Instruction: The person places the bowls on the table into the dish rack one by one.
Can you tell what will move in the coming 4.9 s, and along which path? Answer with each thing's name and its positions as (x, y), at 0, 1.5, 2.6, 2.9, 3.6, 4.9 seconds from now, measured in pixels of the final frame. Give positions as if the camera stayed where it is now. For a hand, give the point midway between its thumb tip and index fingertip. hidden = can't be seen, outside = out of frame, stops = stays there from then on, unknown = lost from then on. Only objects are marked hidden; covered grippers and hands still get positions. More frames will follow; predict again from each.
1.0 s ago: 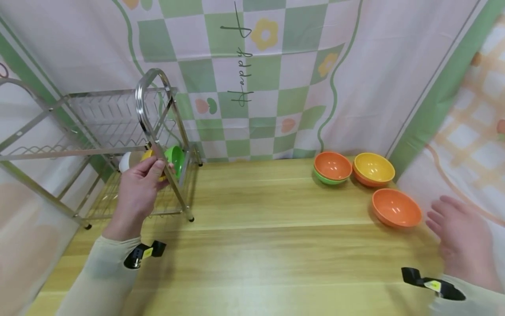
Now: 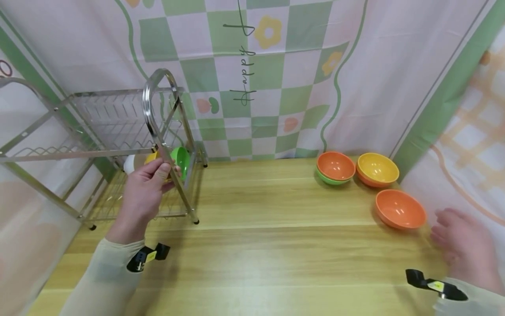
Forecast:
orange plastic bowl: (400, 210) (399, 210) (386, 201) (382, 199) (342, 186) (286, 192)
right hand: (450, 209) (422, 218) unknown

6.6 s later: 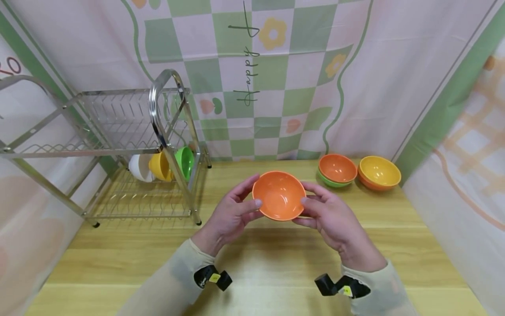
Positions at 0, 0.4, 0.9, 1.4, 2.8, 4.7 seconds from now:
orange plastic bowl: (279, 196) (273, 195) (241, 201) (178, 207) (114, 187) (109, 171)
left hand: (271, 188) (266, 187) (232, 192) (167, 201) (103, 188) (112, 159)
right hand: (309, 191) (305, 190) (300, 176) (278, 171) (188, 175) (185, 179)

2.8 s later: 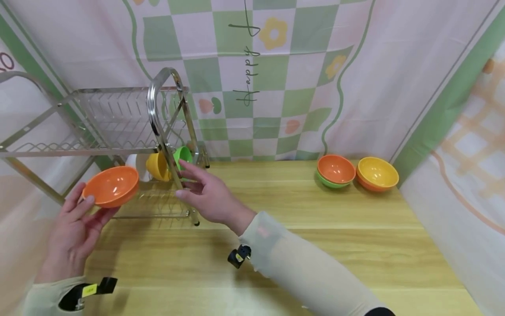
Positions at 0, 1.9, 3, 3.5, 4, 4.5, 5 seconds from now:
orange plastic bowl: (111, 187) (106, 170) (119, 167) (119, 167) (120, 166) (121, 164) (118, 166)
left hand: (99, 188) (108, 158) (127, 156) (129, 154) unknown

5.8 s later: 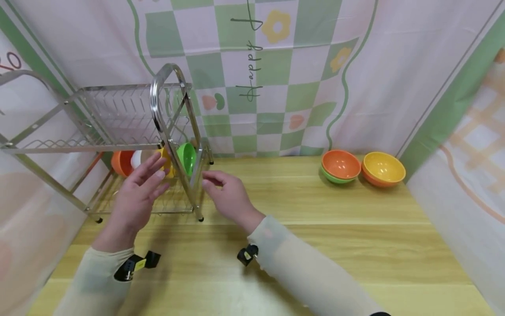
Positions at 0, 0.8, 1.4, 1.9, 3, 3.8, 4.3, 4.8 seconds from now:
left hand: (174, 160) (188, 163) (192, 165) stops
right hand: (213, 177) (311, 168) (370, 176) (382, 167) (371, 169) (365, 169) (365, 168) (364, 163)

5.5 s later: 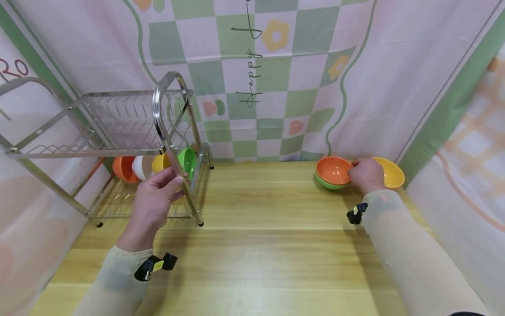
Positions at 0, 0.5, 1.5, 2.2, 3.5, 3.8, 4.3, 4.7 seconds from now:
orange plastic bowl: (334, 170) (335, 169) (336, 169) (336, 176) (301, 198) (294, 202) (291, 202) (289, 204)
left hand: (193, 171) (193, 171) (193, 170) (187, 181) (279, 191) stops
right hand: (363, 169) (365, 167) (365, 168) (366, 173) (331, 191) (325, 193) (322, 195) (321, 195)

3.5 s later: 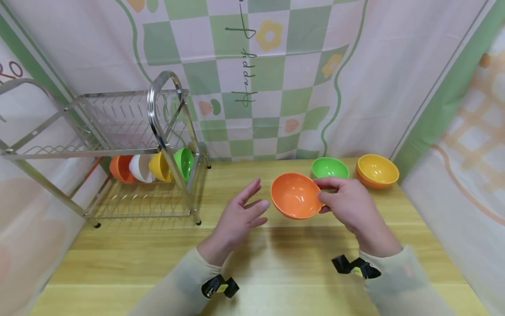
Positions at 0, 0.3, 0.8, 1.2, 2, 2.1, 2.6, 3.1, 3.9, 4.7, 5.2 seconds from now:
orange plastic bowl: (297, 196) (289, 199) (286, 199) (285, 201) (276, 200) (273, 200) (260, 200) (219, 204) (161, 206) (139, 194) (141, 193)
left hand: (275, 189) (277, 189) (277, 189) (276, 190) (267, 189) (264, 189) (250, 190) (208, 195) (148, 200) (129, 192) (130, 189)
right hand: (326, 188) (320, 190) (317, 191) (316, 192) (307, 191) (304, 190) (308, 179) (314, 171) (311, 175) (264, 161) (202, 169)

